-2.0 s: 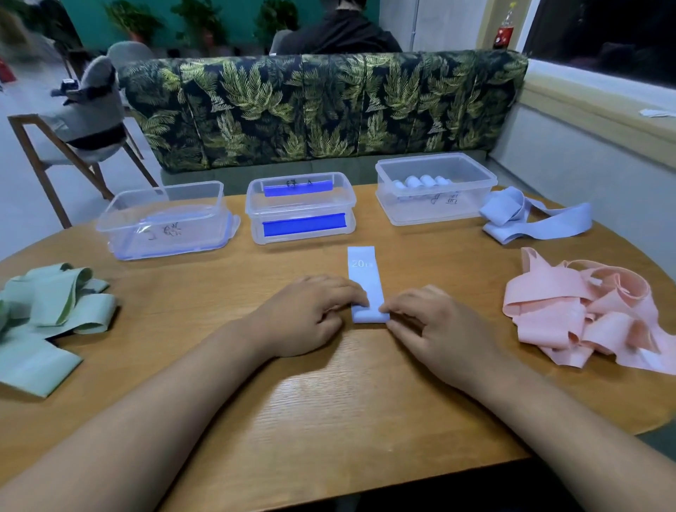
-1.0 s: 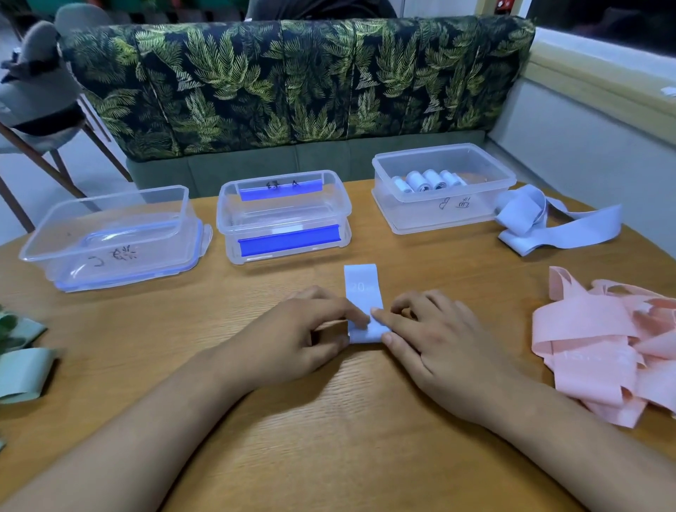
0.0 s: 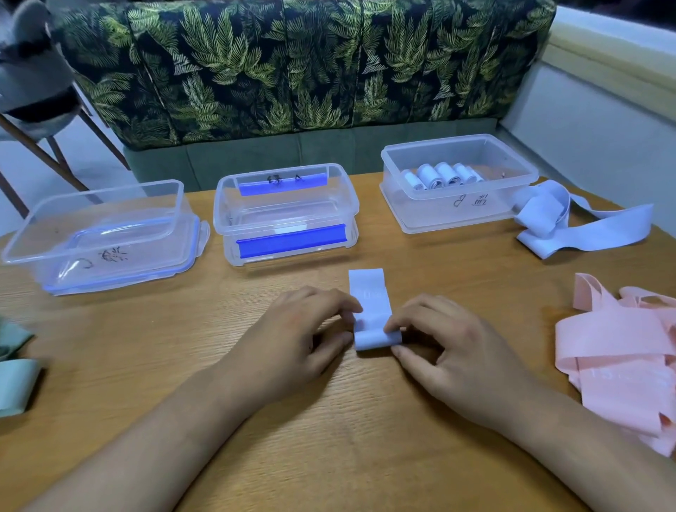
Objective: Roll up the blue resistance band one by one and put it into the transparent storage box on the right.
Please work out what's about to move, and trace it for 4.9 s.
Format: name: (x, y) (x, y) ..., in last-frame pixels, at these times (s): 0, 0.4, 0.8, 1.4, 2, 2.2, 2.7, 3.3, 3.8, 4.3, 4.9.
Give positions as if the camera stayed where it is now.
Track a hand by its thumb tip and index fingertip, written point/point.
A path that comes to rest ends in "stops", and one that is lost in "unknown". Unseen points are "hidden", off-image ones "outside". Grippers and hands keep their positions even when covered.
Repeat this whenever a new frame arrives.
blue resistance band: (372, 312) (378, 310) (377, 303) (376, 294) (380, 279) (382, 282) (361, 266) (366, 264) (361, 278) (367, 279) (375, 258)
left hand: (346, 334)/(357, 311) (353, 334)/(362, 321) (354, 328)/(362, 313) (356, 308)/(362, 297) (375, 290)/(364, 279) (376, 286)/(369, 273) (360, 277)/(359, 258) (380, 292)/(361, 244) (376, 300)/(367, 248) (369, 301)/(373, 250) (365, 279)/(367, 262)
right hand: (402, 349)/(394, 337) (398, 350)/(393, 333) (397, 329)/(387, 313) (408, 321)/(391, 310) (412, 311)/(397, 281) (395, 313)/(387, 281) (370, 282)/(361, 262) (369, 281)/(365, 258) (373, 276)/(354, 273) (368, 287)/(356, 275) (379, 273)/(378, 253)

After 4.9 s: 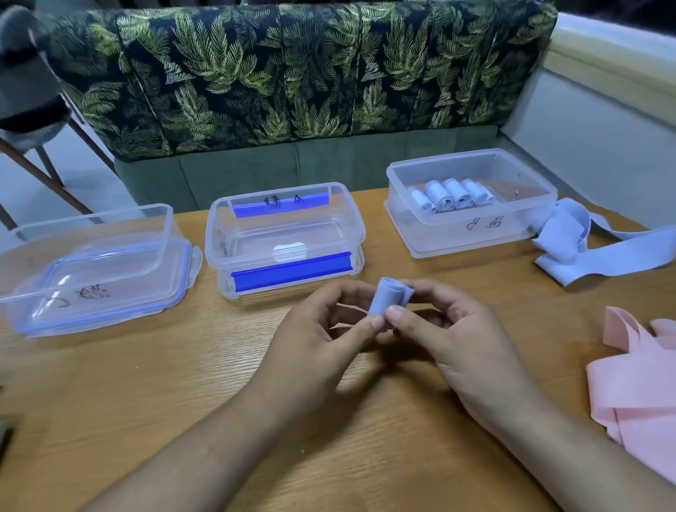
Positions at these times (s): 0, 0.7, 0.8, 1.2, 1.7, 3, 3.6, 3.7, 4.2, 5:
blue resistance band: (389, 299) (480, 168) (456, 166) (425, 217) (423, 224) (418, 235) stops
blue resistance band: (563, 231) hidden hidden hidden hidden (565, 236) (382, 337) (369, 331) (342, 329) (318, 347)
left hand: (376, 321)/(378, 301) (419, 258)/(419, 221) (417, 276)/(419, 222) (415, 289)/(419, 222) (417, 292)/(422, 228) (407, 327)/(429, 308) (295, 351)/(298, 324) (272, 352)/(279, 321) (236, 340)/(241, 344) (217, 333)/(234, 359)
right hand: (393, 314)/(390, 290) (484, 174)/(486, 157) (458, 168)/(460, 157) (430, 215)/(434, 215) (428, 220)/(435, 220) (579, 252)/(578, 265) (343, 332)/(339, 302) (362, 328)/(351, 303) (424, 288)/(415, 258) (404, 298)/(408, 305)

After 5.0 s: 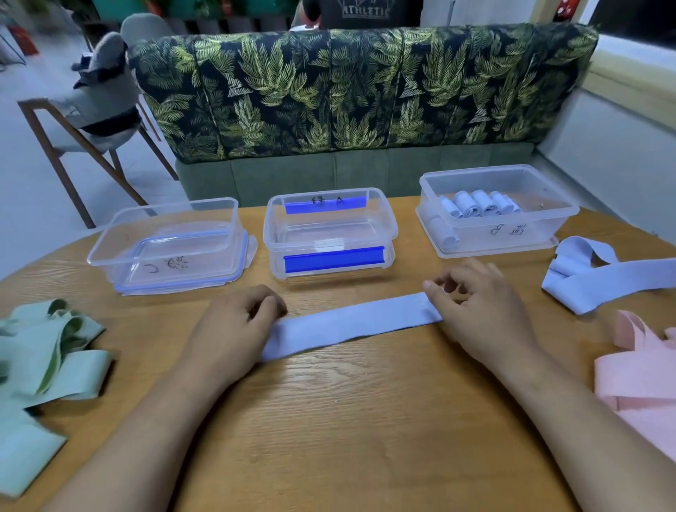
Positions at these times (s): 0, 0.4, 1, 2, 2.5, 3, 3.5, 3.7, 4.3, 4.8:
blue resistance band: (351, 323) (350, 375) (340, 379) (352, 419) (357, 431) (358, 465) (356, 465) (357, 464) stops
left hand: (272, 298)/(283, 322) (324, 339)/(320, 373) (302, 408)/(297, 428) (324, 426)/(324, 360) (328, 500)/(328, 418) outside outside outside outside outside
right hand: (428, 286)/(432, 292) (430, 286)/(438, 316) (391, 326)/(389, 301) (398, 444)/(382, 391) (397, 455)/(378, 397) outside outside outside outside outside

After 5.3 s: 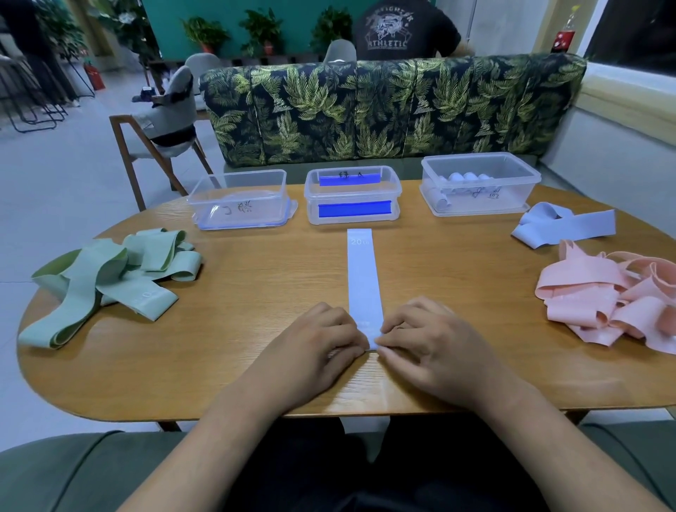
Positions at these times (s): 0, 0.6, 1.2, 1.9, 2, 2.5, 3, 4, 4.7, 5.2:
blue resistance band: (364, 288) (365, 285) (365, 285) (366, 285) (366, 285) (366, 284) (365, 278) (365, 269) (364, 266) (363, 261)
left hand: (363, 346)/(368, 347) (360, 341)/(370, 334) (355, 338)/(365, 336) (355, 335)/(356, 337) (355, 332)/(357, 335) (350, 336)/(363, 332) (351, 331)/(360, 313) (348, 328)/(368, 306) (340, 315)/(358, 288) (342, 303)/(357, 283)
right hand: (382, 348)/(380, 349) (383, 343)/(369, 337) (384, 340)/(377, 342) (383, 340)/(374, 336) (382, 338)/(373, 334) (392, 338)/(375, 337) (389, 327)/(372, 316) (411, 328)/(378, 313) (396, 304)/(375, 295) (396, 305)/(375, 288)

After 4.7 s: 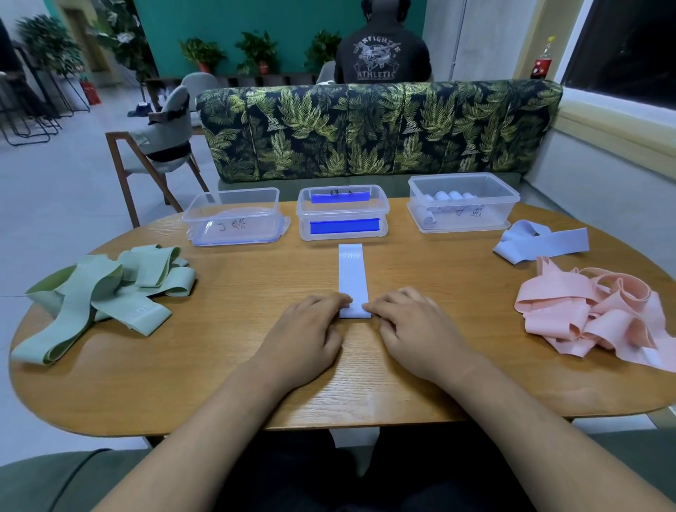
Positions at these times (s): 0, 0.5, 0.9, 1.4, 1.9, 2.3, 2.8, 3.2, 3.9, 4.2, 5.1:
blue resistance band: (353, 282) (352, 277) (351, 273) (352, 270) (352, 271) (357, 305) (357, 302) (358, 299) (357, 289) (358, 288) (361, 278)
left hand: (330, 330)/(348, 302) (332, 318)/(347, 298) (333, 313)/(348, 281) (337, 301)/(346, 287) (341, 292)/(343, 286) (347, 330)/(348, 322) (343, 322)/(352, 308) (340, 326)/(353, 311) (340, 324)/(357, 305) (338, 316)/(353, 300) (345, 296)/(355, 277)
right hand: (383, 318)/(364, 309) (384, 320)/(364, 303) (385, 303)/(358, 290) (383, 298)/(365, 291) (364, 293)/(365, 287) (374, 334)/(373, 326) (374, 322)/(368, 317) (401, 330)/(374, 315) (390, 309)/(363, 294) (401, 309)/(374, 298) (382, 284)/(363, 268)

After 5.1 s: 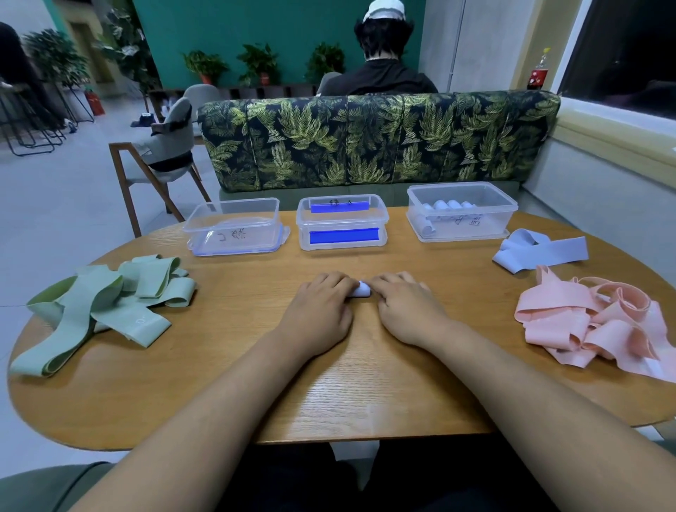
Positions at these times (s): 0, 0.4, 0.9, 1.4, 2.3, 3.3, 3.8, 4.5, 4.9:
blue resistance band: (360, 289) (357, 281) (378, 244) (409, 232) (406, 244) (438, 212) (435, 219) (439, 226) hidden
left hand: (345, 308)/(354, 288) (355, 283)/(357, 275) (376, 240)/(370, 238) (407, 242)/(406, 223) (408, 257)/(411, 234) (415, 238)/(422, 201) stops
right hand: (381, 296)/(362, 279) (369, 291)/(363, 277) (391, 245)/(382, 237) (414, 237)/(407, 231) (407, 241)/(404, 241) (438, 212)/(447, 213) (438, 220)/(448, 220) (437, 217)/(445, 215) (441, 218)/(446, 213)

